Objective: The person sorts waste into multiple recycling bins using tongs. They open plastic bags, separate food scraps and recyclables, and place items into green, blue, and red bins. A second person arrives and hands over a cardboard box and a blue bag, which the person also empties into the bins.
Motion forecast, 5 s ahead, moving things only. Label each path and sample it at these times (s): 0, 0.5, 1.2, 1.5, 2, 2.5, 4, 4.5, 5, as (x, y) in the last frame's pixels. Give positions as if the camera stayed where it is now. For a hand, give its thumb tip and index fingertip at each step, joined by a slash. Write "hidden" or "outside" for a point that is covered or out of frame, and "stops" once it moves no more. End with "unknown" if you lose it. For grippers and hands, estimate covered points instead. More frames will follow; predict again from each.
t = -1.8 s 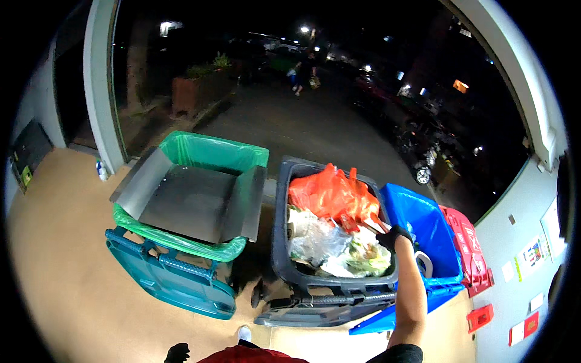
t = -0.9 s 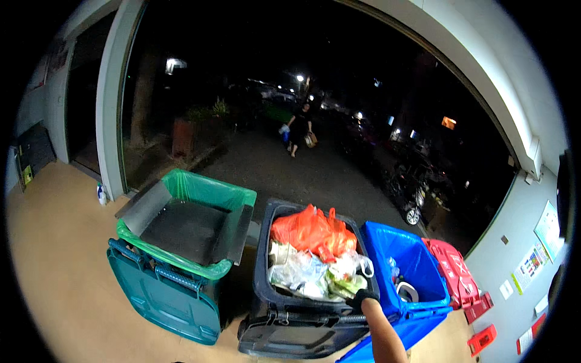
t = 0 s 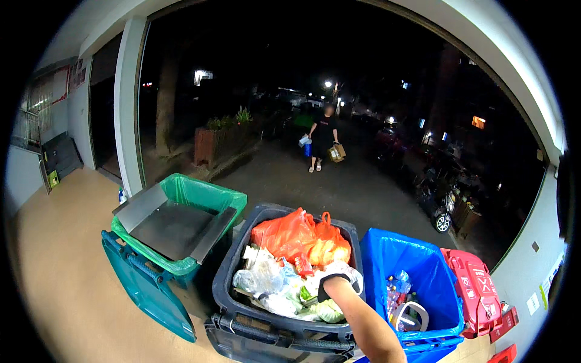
metal tongs with red handles: (311, 300) (314, 310) (331, 298) (326, 306) (300, 296) (318, 314) (403, 347) (404, 266) (420, 242)
yellow printed cardboard box: (337, 152) (337, 152) (337, 152) (337, 152) (337, 152) (337, 152) (354, 256) (347, 255) (357, 240)
left hand: (191, 357)/(195, 358) outside outside outside outside outside (313, 278)/(312, 245) (308, 255)/(301, 240) (308, 234)/(302, 238)
right hand: (317, 287)/(328, 279) (323, 304)/(334, 298) (342, 319)/(354, 313) (333, 321)/(346, 306) (305, 316)/(320, 307) (323, 341)/(334, 337) outside (376, 288)/(381, 288) (398, 278)/(402, 269)

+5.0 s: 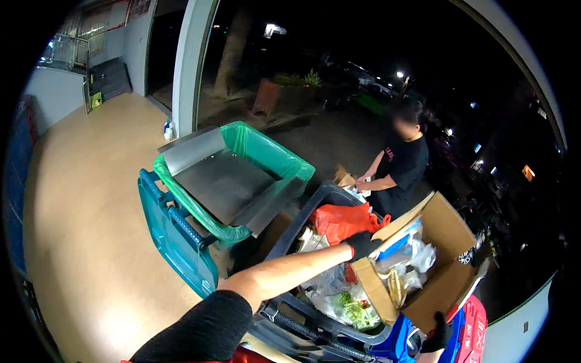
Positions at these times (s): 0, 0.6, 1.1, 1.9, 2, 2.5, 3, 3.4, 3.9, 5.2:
metal tongs with red handles: (468, 290) (387, 234) (310, 243) (229, 226) (224, 220) (282, 198) (273, 175) (268, 218) (288, 258) (458, 282)
yellow printed cardboard box: (418, 263) (280, 212) (228, 182) (181, 143) (173, 139) (152, 142) (151, 149) (151, 152) (153, 152) (156, 148)
plain brown cardboard box: (343, 177) (343, 177) (343, 177) (343, 177) (343, 177) (343, 177) (343, 177) (343, 177) (343, 177) (411, 250)
pale splayed banana peel: (396, 288) (396, 288) (396, 288) (206, 188) (199, 181) (269, 166) hidden hidden hidden hidden
left hand: (383, 244)/(371, 243) (224, 152)/(228, 144) (177, 162)/(179, 160) (133, 123)/(136, 122) (126, 122)/(129, 120) (101, 150)/(102, 145) (98, 161)/(97, 154) (102, 156)/(101, 149) (109, 150)/(110, 143) (118, 154)/(117, 140)
right hand: (438, 315)/(442, 307) (350, 267)/(358, 258) (306, 289)/(322, 279) (243, 269)/(255, 258) (235, 262)/(247, 250) (284, 229)/(284, 233) (272, 192)/(275, 198) (274, 252)/(275, 259) (275, 302)/(286, 295) (432, 283)/(436, 286)

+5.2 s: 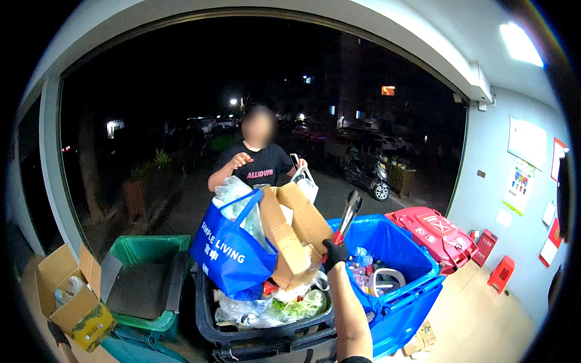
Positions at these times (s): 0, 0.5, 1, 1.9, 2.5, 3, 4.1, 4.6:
metal tongs with red handles: (345, 221) (375, 216) (431, 237) (422, 248) (283, 237) (127, 287) (120, 294) (142, 286)
yellow printed cardboard box: (74, 299) (73, 303) (74, 303) (82, 301) (78, 291) (76, 271) (80, 279) (81, 278)
plain brown cardboard box: (295, 234) (313, 244) (363, 260) (358, 262) (347, 263) (338, 268) stops
white folded paperboard: (49, 300) (49, 300) (49, 300) (49, 300) (49, 300) (49, 300) (70, 269) (82, 274)
blue textured plastic piece: (56, 304) (56, 304) (56, 304) (56, 304) (56, 304) hidden (81, 283) (110, 287)
small light blue packet: (49, 282) (49, 282) (49, 282) (49, 282) (49, 282) (49, 282) (85, 255) (132, 271)
left hand: (57, 319)/(48, 308) (55, 319)/(47, 312) (45, 305)/(43, 300) (53, 311)/(52, 311) (49, 307)/(53, 307) (47, 284)/(47, 283) (53, 295)/(55, 296) (56, 289)/(57, 290)
right hand: (324, 241)/(332, 239) (352, 240)/(360, 229) (406, 259)/(409, 256) (397, 267)/(400, 265) (297, 294)/(300, 277) (150, 317)/(152, 299) (139, 303)/(139, 293) (164, 298)/(159, 282)

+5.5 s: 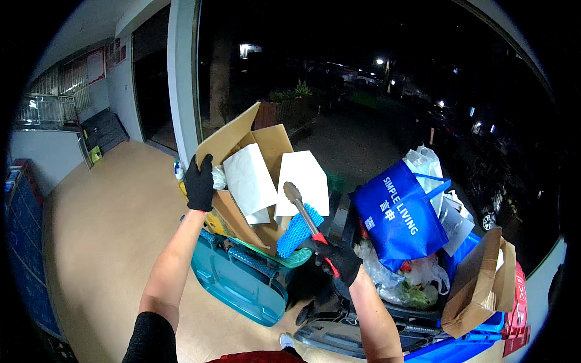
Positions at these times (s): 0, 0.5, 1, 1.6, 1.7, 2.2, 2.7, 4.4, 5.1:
metal tongs with red handles: (307, 218) (306, 219) (294, 226) (297, 239) (286, 235) (299, 238) (280, 228) hidden (262, 199)
yellow printed cardboard box: (245, 186) (245, 185) (249, 185) (248, 182) (247, 182) (244, 183) (255, 184) (237, 181) (231, 177)
white folded paperboard: (271, 183) (267, 193) (272, 201) (266, 192) (263, 191) (262, 200) (270, 196) hidden hidden
left hand: (208, 158)/(205, 154) (210, 156)/(206, 153) (215, 161)/(210, 158) (221, 157)/(217, 153) (222, 157)/(219, 153) (218, 155)/(216, 153) (221, 157)/(218, 152) (192, 166)/(192, 169) (201, 170)/(200, 169)
right hand: (315, 244)/(312, 243) (315, 234)/(314, 241) (320, 254)/(315, 254) (311, 273)/(310, 265) (301, 268)/(300, 263) (309, 271)/(302, 267) (289, 256)/(289, 252) unknown

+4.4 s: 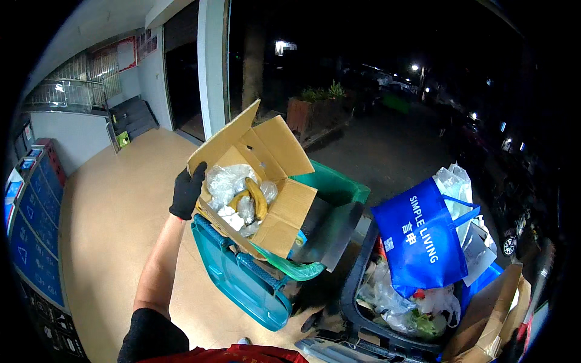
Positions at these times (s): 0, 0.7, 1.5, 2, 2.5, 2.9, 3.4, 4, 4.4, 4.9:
metal tongs with red handles: hidden (277, 206) (324, 169) (358, 105) (348, 173) (297, 196) (255, 206) (247, 204) (239, 207) (312, 253)
yellow printed cardboard box: (251, 186) (243, 182) (231, 172) (226, 171) (222, 175) (222, 180) (221, 184) (219, 180) (231, 182) (301, 208)
long yellow joined banana peels: (251, 197) (247, 199) (277, 155) (308, 108) (327, 168) hidden hidden hidden hidden hidden
crumpled clear plastic bags and tissue: (235, 193) (235, 193) (235, 193) (235, 193) (235, 193) (235, 193) (235, 193) (208, 191) (228, 192) (288, 218)
left hand: (204, 167)/(205, 169) (211, 173)/(212, 170) (190, 162)/(191, 159) (186, 161)/(186, 159) (176, 186)/(180, 186) (178, 201)/(180, 199) (183, 202)/(178, 187) (189, 197)/(183, 176) (190, 192)/(191, 187) (248, 182)/(244, 175)

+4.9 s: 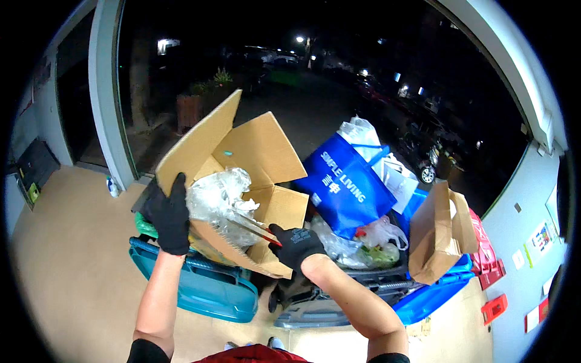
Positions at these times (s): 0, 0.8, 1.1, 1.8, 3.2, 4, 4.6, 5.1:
metal tongs with red handles: (255, 229) (380, 250) (391, 255) (421, 269) (389, 258) (412, 224) (348, 200) (251, 206)
yellow printed cardboard box: (234, 189) (345, 230) (350, 231) (344, 233) (332, 241) (262, 252) (148, 316) (117, 350)
thin stringy banana peel: hidden hidden hidden hidden (373, 246) (393, 225) (302, 209) (243, 181)
crumpled clear plastic bags and tissue: (222, 204) (363, 243) (375, 245) (409, 258) (388, 250) (379, 256) stops
left hand: (179, 180)/(172, 176) (348, 202)/(355, 174) (351, 205)/(359, 175) (347, 222)/(360, 191) (311, 252)/(299, 227) (184, 298)/(170, 279) outside unknown
right hand: (274, 246)/(274, 229) (391, 260)/(390, 249) (396, 259)/(395, 254) (427, 274)/(435, 253) (405, 272)/(409, 259) (421, 246)/(419, 249) (367, 224)/(361, 220) (263, 216)/(267, 196)

